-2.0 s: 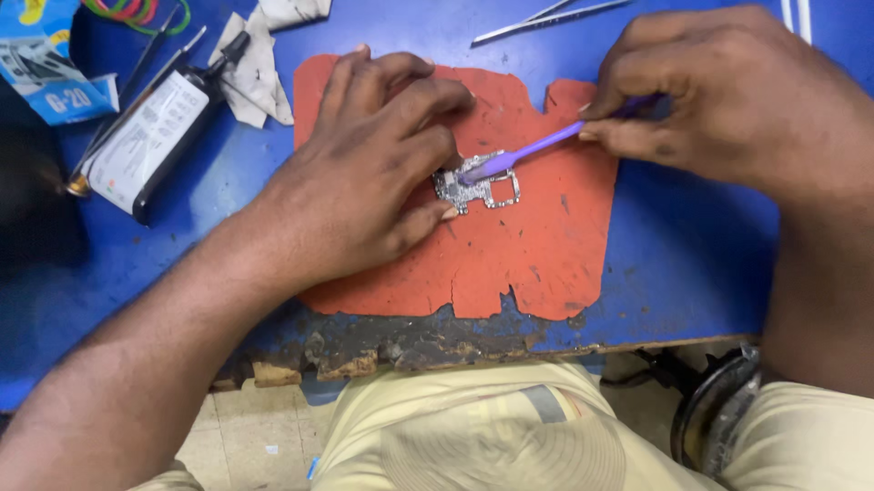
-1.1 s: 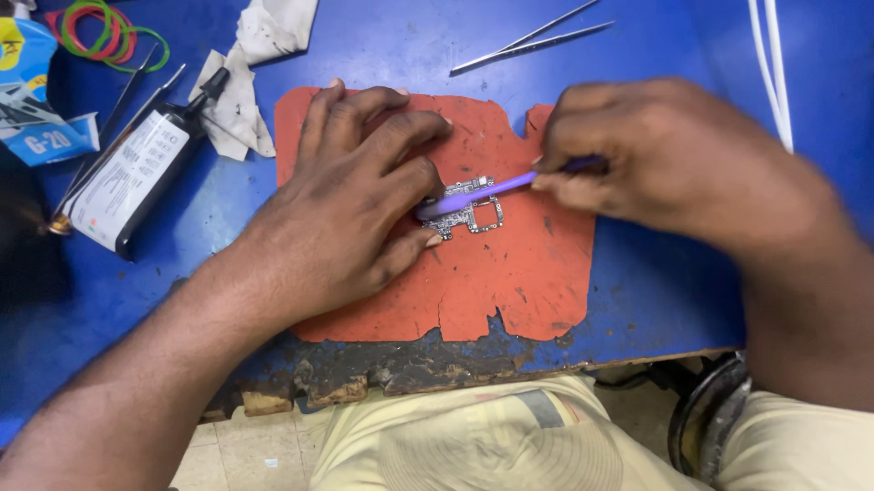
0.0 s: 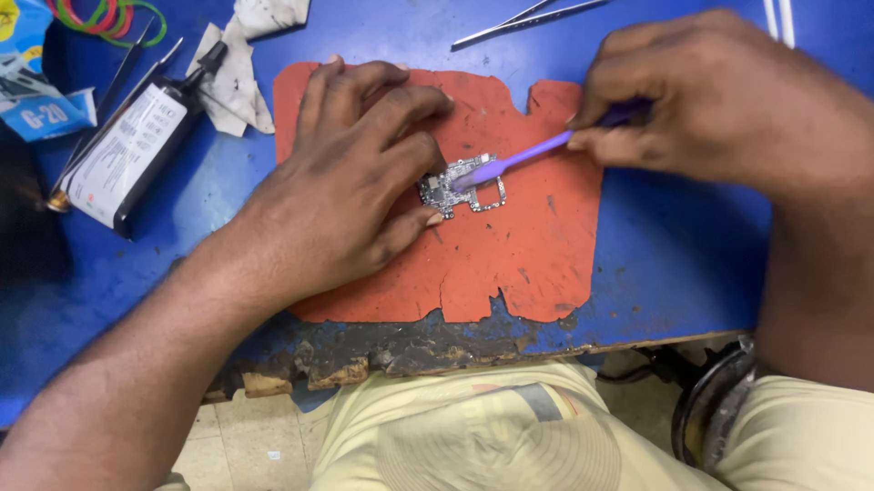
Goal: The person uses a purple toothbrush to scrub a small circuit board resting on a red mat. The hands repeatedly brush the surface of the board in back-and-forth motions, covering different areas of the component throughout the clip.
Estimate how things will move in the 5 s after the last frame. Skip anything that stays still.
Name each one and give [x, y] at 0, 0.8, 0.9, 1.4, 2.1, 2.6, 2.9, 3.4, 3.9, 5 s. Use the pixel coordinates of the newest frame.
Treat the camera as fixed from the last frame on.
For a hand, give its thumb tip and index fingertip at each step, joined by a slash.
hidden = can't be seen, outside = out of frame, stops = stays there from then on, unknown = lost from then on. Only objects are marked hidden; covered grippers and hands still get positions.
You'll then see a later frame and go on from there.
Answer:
purple toothbrush: [544, 147] [505, 159] [494, 163] [522, 145] [518, 144] [509, 141] [497, 147] [531, 134] [505, 140] [488, 147]
left hand: [421, 222]/[421, 170] [425, 223]/[421, 172] [427, 223]/[421, 170] [421, 224]/[446, 117] [420, 220]/[448, 115] [421, 219]/[446, 117] [417, 215]/[445, 113] [421, 221]/[448, 117] stops
right hand: [581, 161]/[578, 133] [547, 173]/[555, 142] [541, 179]/[551, 151] [564, 154]/[561, 122] [568, 152]/[567, 124] [557, 154]/[563, 126] [545, 163]/[554, 133] [572, 140]/[569, 115] [555, 150]/[557, 125] [532, 158]/[535, 135]

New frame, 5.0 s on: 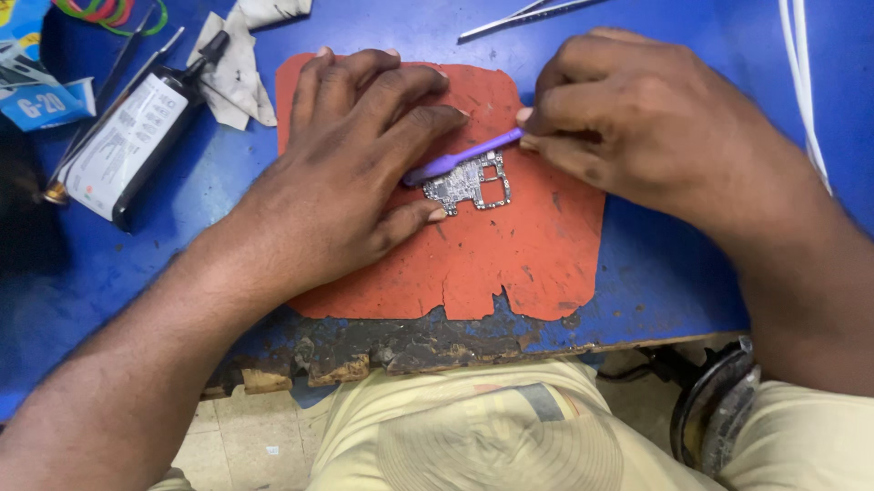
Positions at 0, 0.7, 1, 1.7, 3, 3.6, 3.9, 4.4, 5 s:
purple toothbrush: [496, 142] [508, 150] [502, 156] [505, 154] [485, 161] [505, 147] [519, 137] [528, 134] [538, 124]
small circuit board: [466, 183] [463, 183] [465, 183] [465, 181] [465, 183] [466, 181] [479, 168] [478, 169] [473, 183]
left hand: [425, 215]/[455, 114] [425, 224]/[453, 117] [427, 229]/[456, 115] [421, 237]/[458, 118] [421, 233]/[455, 117] [419, 233]/[452, 118] [420, 230]/[455, 119] [431, 223]/[452, 133] [450, 216]/[458, 148]
right hand: [540, 153]/[544, 129] [541, 156]/[567, 121] [533, 164]/[560, 129] [535, 158]/[555, 124] [518, 168]/[548, 138] [541, 154]/[562, 122] [549, 140]/[562, 104] [561, 133]/[586, 100] [571, 122]/[598, 88]

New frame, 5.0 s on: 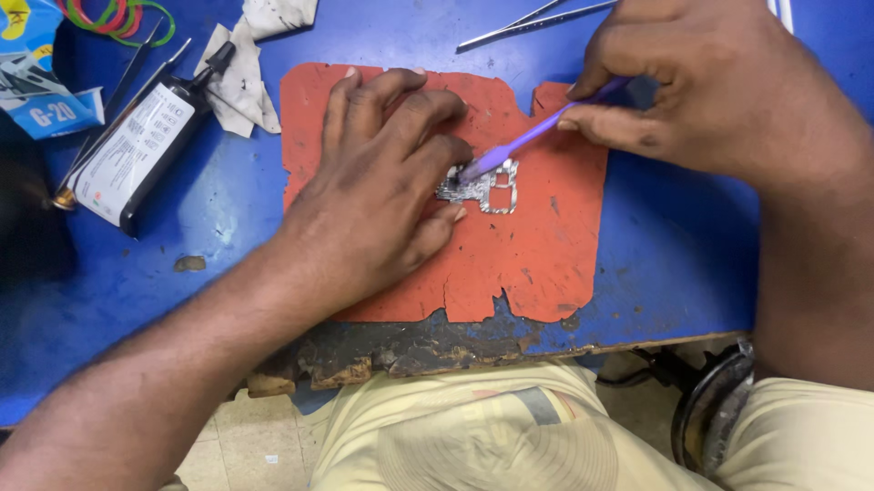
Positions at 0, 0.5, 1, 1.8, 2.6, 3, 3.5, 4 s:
purple toothbrush: [541, 128] [516, 152] [516, 153] [512, 160] [520, 145] [512, 156] [525, 145] [505, 173]
small circuit board: [477, 187] [467, 203] stops
left hand: [455, 219]/[463, 152] [428, 223]/[457, 169] [425, 219]/[442, 166] [424, 222]/[446, 165] [421, 221]/[445, 166] [420, 218]/[445, 164] [420, 217]/[443, 164] [446, 229]/[438, 166]
right hand: [572, 126]/[599, 93] [548, 157]/[567, 122] [551, 155]/[568, 117] [544, 164]/[564, 123] [547, 146]/[571, 108] [545, 162]/[561, 121] [556, 151]/[569, 111] [536, 187]/[568, 151]

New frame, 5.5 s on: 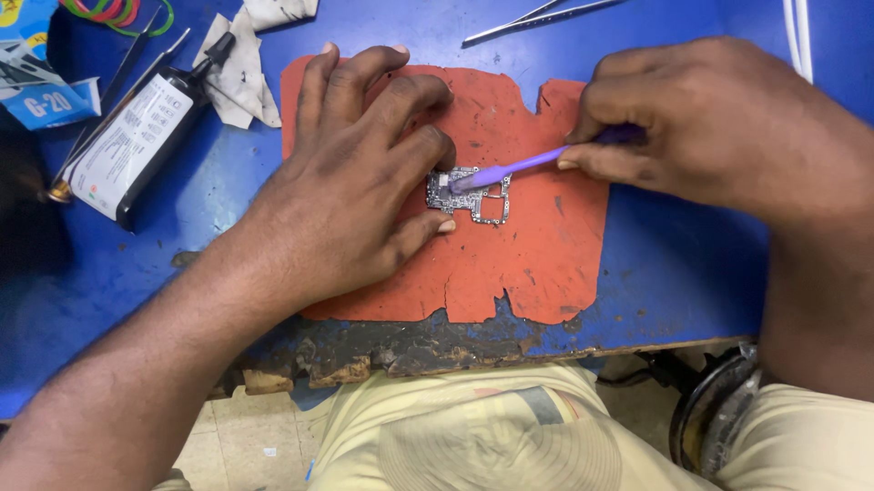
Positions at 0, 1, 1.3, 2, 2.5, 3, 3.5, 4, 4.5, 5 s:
purple toothbrush: [542, 158] [542, 157] [554, 152] [543, 154] [518, 165] [555, 152] [521, 166] [548, 152] [534, 158] [522, 161]
right hand: [572, 171]/[591, 140] [575, 171]/[595, 139] [586, 166]/[594, 140] [574, 170]/[590, 138] [550, 185]/[576, 158] [588, 164]/[597, 135] [555, 187]/[577, 158] [584, 166]/[597, 137] [562, 175]/[583, 139] [553, 180]/[574, 146]

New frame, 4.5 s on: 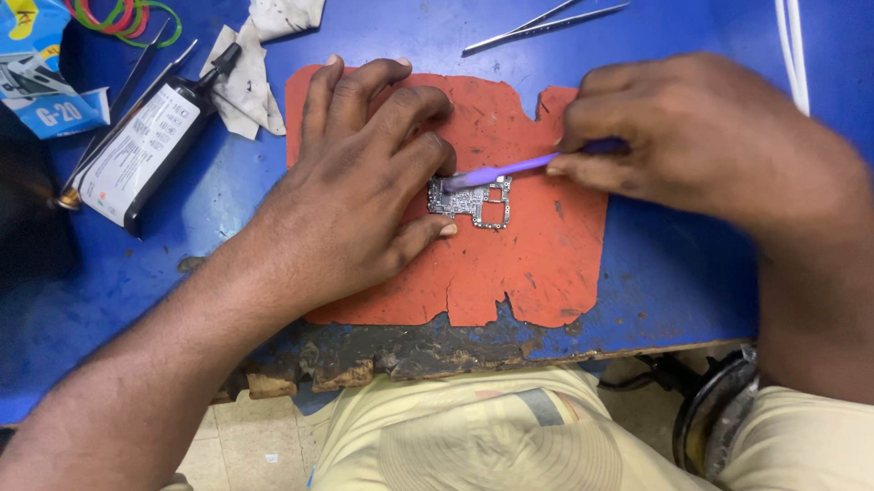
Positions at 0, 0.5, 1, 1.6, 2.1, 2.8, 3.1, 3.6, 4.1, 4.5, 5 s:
purple toothbrush: [534, 164] [523, 166] [525, 164] [525, 164] [529, 166] [525, 171] [524, 171] [525, 170] [526, 170] [530, 171] [512, 179]
right hand: [562, 180]/[582, 145] [553, 185]/[574, 152] [553, 184]/[570, 145] [557, 185]/[577, 149] [564, 185]/[580, 157] [554, 188]/[574, 155] [552, 187]/[571, 155] [553, 189]/[573, 154] [552, 189]/[573, 154] [558, 190]/[578, 157] [541, 196]/[567, 169]

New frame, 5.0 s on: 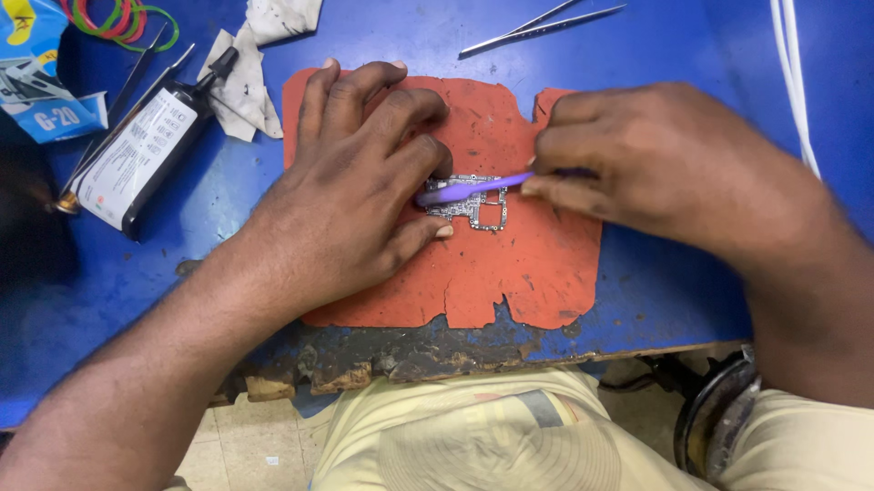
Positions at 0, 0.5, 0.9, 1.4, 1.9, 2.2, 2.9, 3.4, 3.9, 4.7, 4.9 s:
purple toothbrush: [508, 181] [517, 181] [520, 177] [530, 174] [506, 180] [503, 178] [519, 173] [549, 165] [516, 173] [546, 176] [511, 183]
left hand: [441, 233]/[433, 171] [441, 235]/[433, 169] [439, 233]/[433, 169] [440, 231]/[433, 169] [442, 234]/[434, 168] [440, 232]/[432, 169] [442, 234]/[432, 170] [444, 237]/[444, 155] [445, 234]/[447, 136] [447, 239]/[447, 142] [446, 241]/[446, 144]
right hand: [538, 199]/[563, 171] [546, 198]/[566, 169] [555, 196]/[573, 167] [565, 193]/[580, 162] [540, 202]/[562, 174] [543, 198]/[568, 169] [556, 193]/[580, 167] [583, 180]/[602, 154] [555, 199]/[579, 174] [582, 192]/[600, 165] [548, 207]/[577, 184]

